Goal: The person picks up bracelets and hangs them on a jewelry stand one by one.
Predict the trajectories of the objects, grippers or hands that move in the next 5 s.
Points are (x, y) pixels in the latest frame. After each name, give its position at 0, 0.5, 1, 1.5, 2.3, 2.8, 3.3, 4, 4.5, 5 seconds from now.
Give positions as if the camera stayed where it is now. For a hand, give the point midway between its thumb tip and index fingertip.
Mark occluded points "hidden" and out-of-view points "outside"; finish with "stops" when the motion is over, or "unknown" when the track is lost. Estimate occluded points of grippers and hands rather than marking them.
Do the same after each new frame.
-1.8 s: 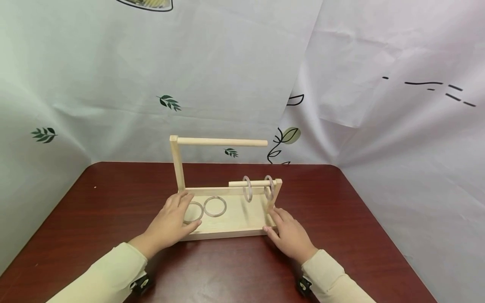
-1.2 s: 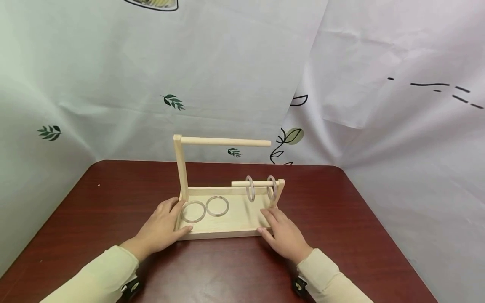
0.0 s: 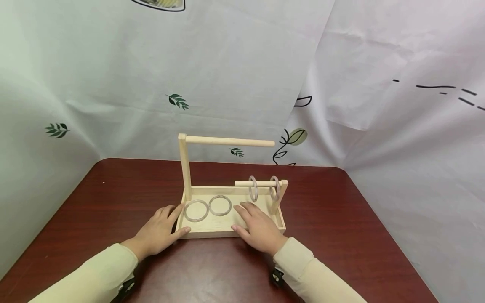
right hand: (230, 218) (218, 212) (211, 209) (209, 209) (208, 208) (211, 209) (212, 209) (215, 209) (220, 217) (217, 208)

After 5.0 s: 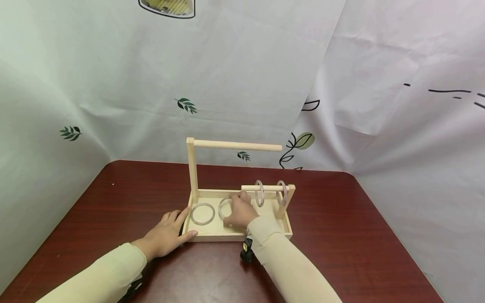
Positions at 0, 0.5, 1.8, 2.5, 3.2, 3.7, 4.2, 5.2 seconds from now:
translucent pale bangle: (229, 209) (225, 209) (224, 213) (233, 198) (251, 183) (264, 176) (274, 170) (278, 156)
right hand: (224, 211) (219, 211) (215, 215) (224, 201) (244, 182) (257, 175) (269, 166) (275, 152)

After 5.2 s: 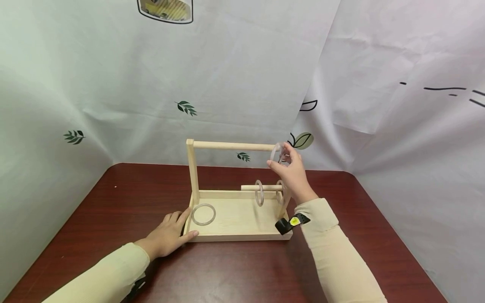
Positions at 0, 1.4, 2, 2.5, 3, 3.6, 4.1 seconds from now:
translucent pale bangle: (277, 156) (262, 153) (249, 153) (238, 153) (223, 152) (215, 150) (208, 151)
right hand: (273, 152) (256, 150) (243, 151) (231, 150) (216, 151) (206, 149) (200, 150)

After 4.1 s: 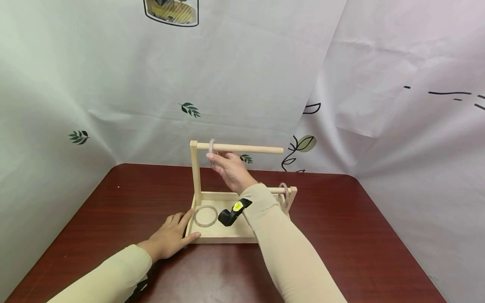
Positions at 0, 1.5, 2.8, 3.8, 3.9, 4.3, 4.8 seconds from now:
right hand: (204, 152) (196, 152) (205, 159) (203, 186) (203, 189) (203, 199) (203, 206)

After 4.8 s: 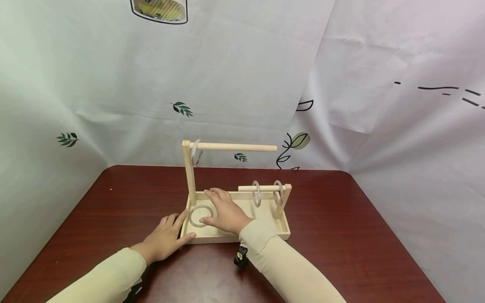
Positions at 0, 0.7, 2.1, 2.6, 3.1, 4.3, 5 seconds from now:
translucent pale bangle: (201, 216) (201, 216) (200, 216) (200, 218) (201, 219) (205, 212) (206, 203)
right hand: (197, 206) (196, 214) (194, 219) (196, 222) (197, 223) (200, 214) (202, 205)

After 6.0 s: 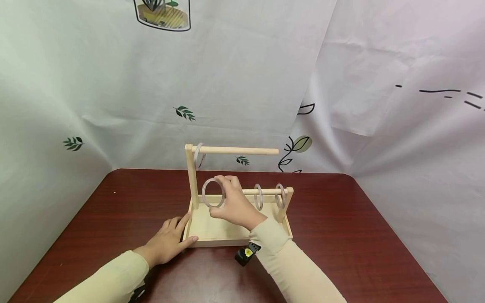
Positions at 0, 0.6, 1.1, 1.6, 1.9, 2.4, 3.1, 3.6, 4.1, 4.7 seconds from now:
translucent pale bangle: (213, 193) (224, 183) (237, 177) (257, 171) (266, 168) (274, 163) (278, 156) (273, 154) (270, 155) (262, 156)
right hand: (209, 196) (220, 185) (233, 179) (252, 170) (262, 167) (269, 162) (273, 155) (270, 152) (263, 153) (257, 156)

